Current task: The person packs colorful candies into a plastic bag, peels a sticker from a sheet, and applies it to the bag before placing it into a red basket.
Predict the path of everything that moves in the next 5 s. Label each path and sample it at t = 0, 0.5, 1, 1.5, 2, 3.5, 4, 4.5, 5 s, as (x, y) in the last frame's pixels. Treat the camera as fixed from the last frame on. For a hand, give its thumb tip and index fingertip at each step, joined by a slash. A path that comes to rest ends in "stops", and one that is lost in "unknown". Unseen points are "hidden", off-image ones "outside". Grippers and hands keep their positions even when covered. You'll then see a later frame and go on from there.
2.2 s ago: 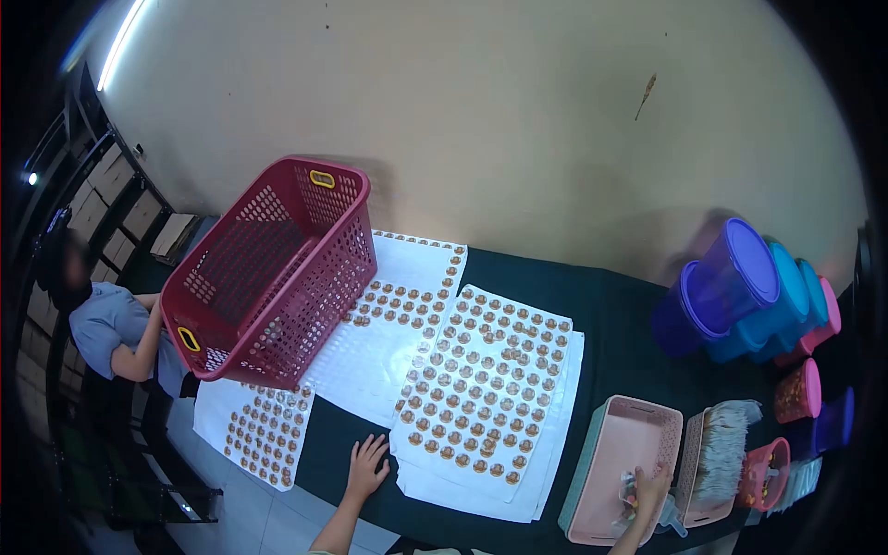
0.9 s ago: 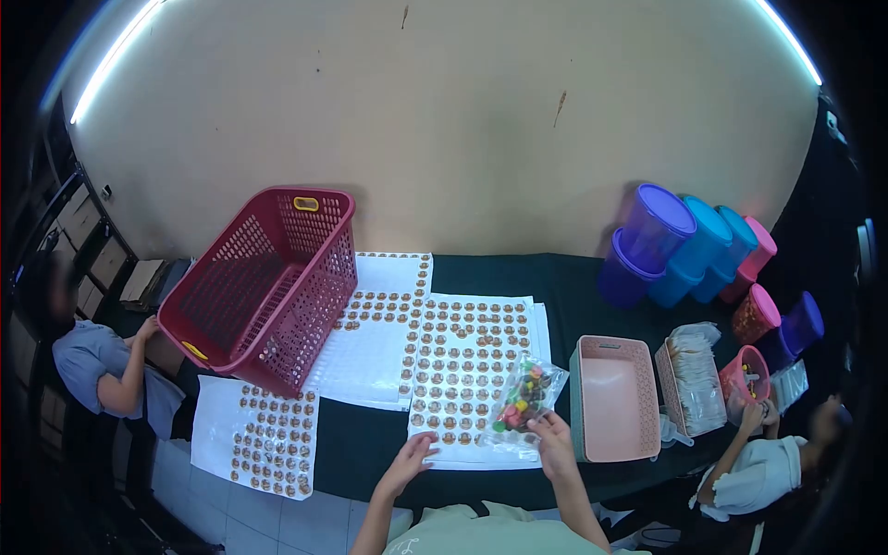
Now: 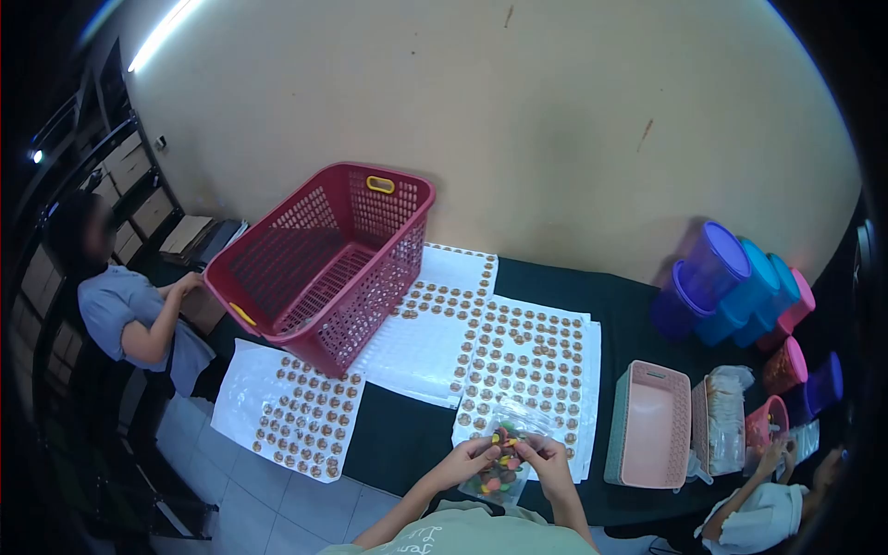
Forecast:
clear bag of colorful candies: (505, 458) (516, 423) (498, 411) (452, 404) (466, 416) (452, 430) (446, 424) (468, 418) (497, 429)
round brown sticker: (566, 449) (566, 449) (566, 449) (566, 449) (566, 449) (570, 447) (569, 447) (559, 453) (501, 437)
left hand: (498, 450)/(504, 446) (494, 446)/(498, 440) (507, 448)/(486, 411) (456, 411)/(459, 404) (464, 416)/(468, 409) (446, 425)/(455, 420) (440, 422)/(450, 417) (461, 421)/(468, 417) (487, 431)/(496, 427)
right hand: (518, 448)/(513, 442) (526, 437)/(530, 411) (501, 451)/(512, 421) (544, 447)/(552, 433) (567, 457)/(575, 447) (568, 448)/(576, 444) (567, 449)/(572, 447) (565, 448)/(565, 448) (511, 437)/(511, 427)

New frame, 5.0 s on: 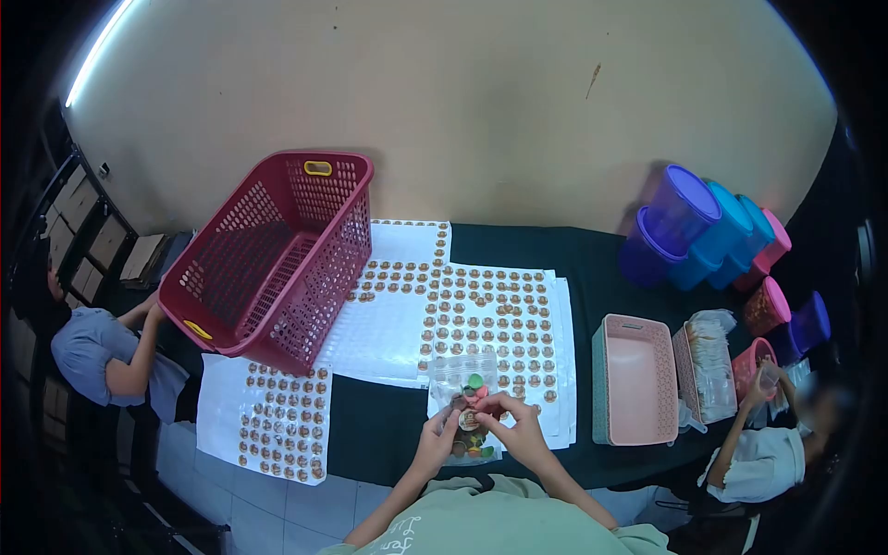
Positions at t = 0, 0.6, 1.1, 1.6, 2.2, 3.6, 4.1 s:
clear bag of colorful candies: (466, 409) (469, 411) (468, 412) (468, 410) (485, 406) (476, 367) (482, 367)
round brown sticker: (469, 419) (472, 419) (468, 421) (469, 418) (476, 427) (475, 394) (484, 395)
left hand: (455, 413)/(466, 406) (468, 422)/(470, 408) (462, 420)/(469, 413) (463, 417)/(468, 406) (478, 419)/(477, 394) (476, 378)/(477, 366) (477, 387)/(479, 372)
right hand: (480, 418)/(478, 407) (482, 420)/(484, 404) (479, 419)/(499, 387) (469, 429)/(476, 405) (487, 422)/(486, 409) (491, 375)/(485, 370) (491, 381)/(490, 359)

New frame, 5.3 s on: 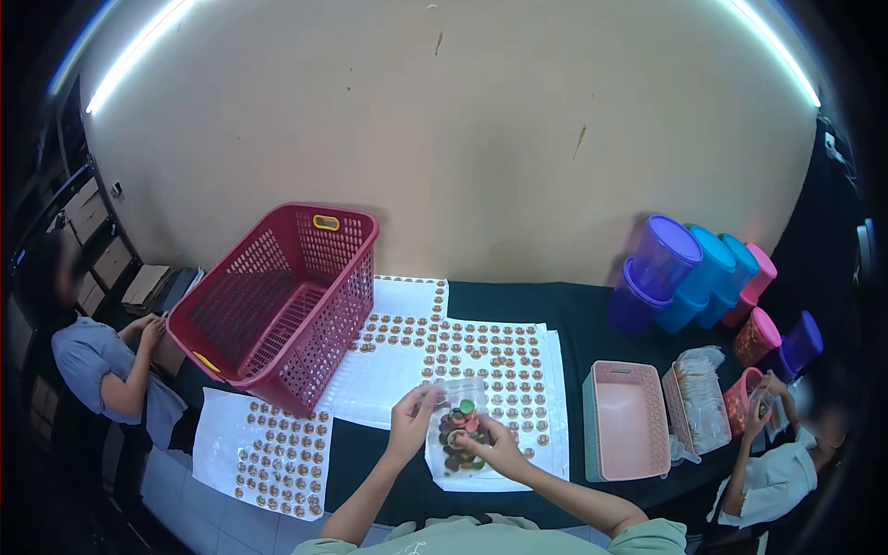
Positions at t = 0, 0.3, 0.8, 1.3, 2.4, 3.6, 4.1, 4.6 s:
clear bag of colorful candies: (459, 425) (453, 435) (467, 469) (523, 478) (471, 426) (460, 439) (482, 411) (491, 429)
left hand: (434, 395)/(443, 389) (444, 420)/(446, 416) (447, 469)/(448, 465) (467, 469)/(476, 462) (463, 423)/(469, 409) (461, 428)/(457, 422) (485, 453)/(464, 389) (465, 464)/(472, 421)
right hand: (460, 443)/(463, 424) (468, 428)/(478, 410) (487, 465)/(495, 457) (547, 466)/(553, 460) (482, 437)/(482, 417) (483, 442)/(486, 439) (518, 414)/(520, 420) (534, 448)/(532, 451)

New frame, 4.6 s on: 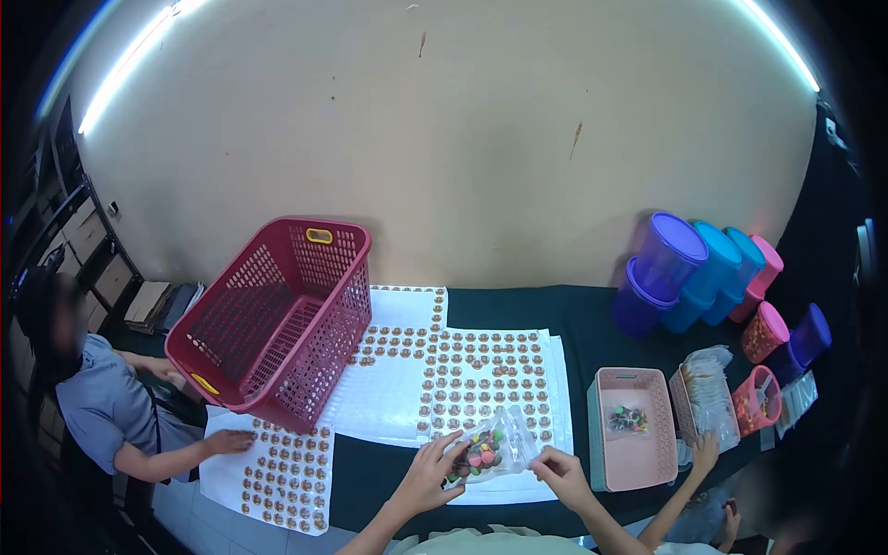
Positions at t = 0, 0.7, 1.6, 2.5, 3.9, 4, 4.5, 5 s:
clear bag of colorful candies: (488, 450) (263, 354) hidden hidden hidden hidden hidden hidden
clear bag of dark and green candies: (627, 419) (627, 419) (627, 419) (631, 413) (453, 455) (454, 456) (457, 457) (471, 457)
round brown sticker: (529, 465) (529, 465) (529, 465) (529, 465) (529, 465) (531, 464) (527, 466) (475, 466)
left hand: (463, 485)/(468, 443) (233, 373)/(264, 348) (419, 446)/(426, 441) (460, 478)/(463, 471) (458, 468)/(460, 460) (458, 471)/(460, 461) (451, 464)/(460, 461) (464, 463)/(469, 457)
right hand: (532, 468)/(531, 470) (602, 439)/(605, 435) (603, 431)/(614, 420) (629, 420)/(634, 422) (532, 460)/(537, 459) (532, 462)/(538, 460) (533, 462)/(532, 463) (486, 471)/(491, 461)

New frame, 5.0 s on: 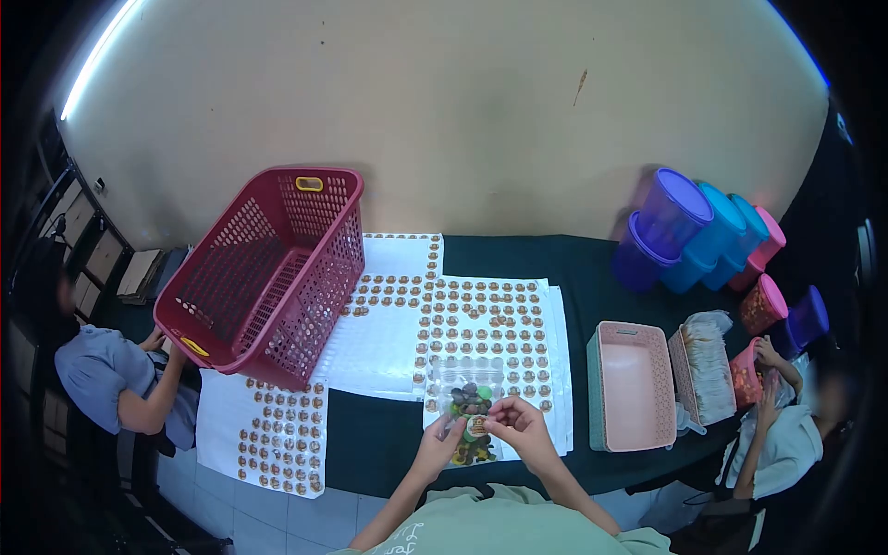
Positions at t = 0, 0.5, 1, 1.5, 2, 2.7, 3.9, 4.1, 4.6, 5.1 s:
left hand: (462, 418)/(467, 412) (465, 424)/(469, 416) (471, 428)/(472, 417) (463, 423)/(471, 417) (477, 425)/(479, 413) (481, 429)/(483, 419) (463, 414)/(466, 409) stops

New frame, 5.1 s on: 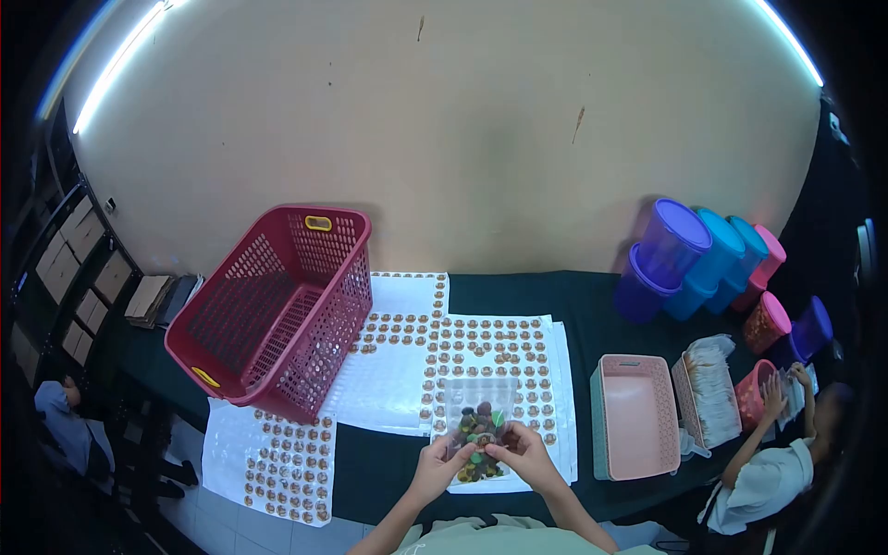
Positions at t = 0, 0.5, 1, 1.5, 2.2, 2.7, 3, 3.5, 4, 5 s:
clear bag of dark and green candies: (480, 432) (485, 436) (472, 437) (470, 433) (480, 439) (466, 451) (439, 440) (419, 458) (380, 460) (441, 448)
left hand: (472, 447)/(472, 432) (477, 451)/(477, 437) (467, 439)/(466, 431) (461, 438)/(465, 434) (473, 445)/(468, 434) (436, 422)/(441, 418) (404, 415)/(411, 420) (415, 435)/(415, 436) (354, 425)/(357, 431) (441, 428)/(441, 431)
right hand: (489, 449)/(492, 440) (490, 447)/(493, 440) (481, 448)/(487, 446) (471, 449)/(486, 446) (477, 453)/(483, 448) (463, 463)/(471, 448) (472, 466)/(479, 443) (425, 460)/(440, 459) (397, 477)/(407, 471) (448, 442)/(461, 441)

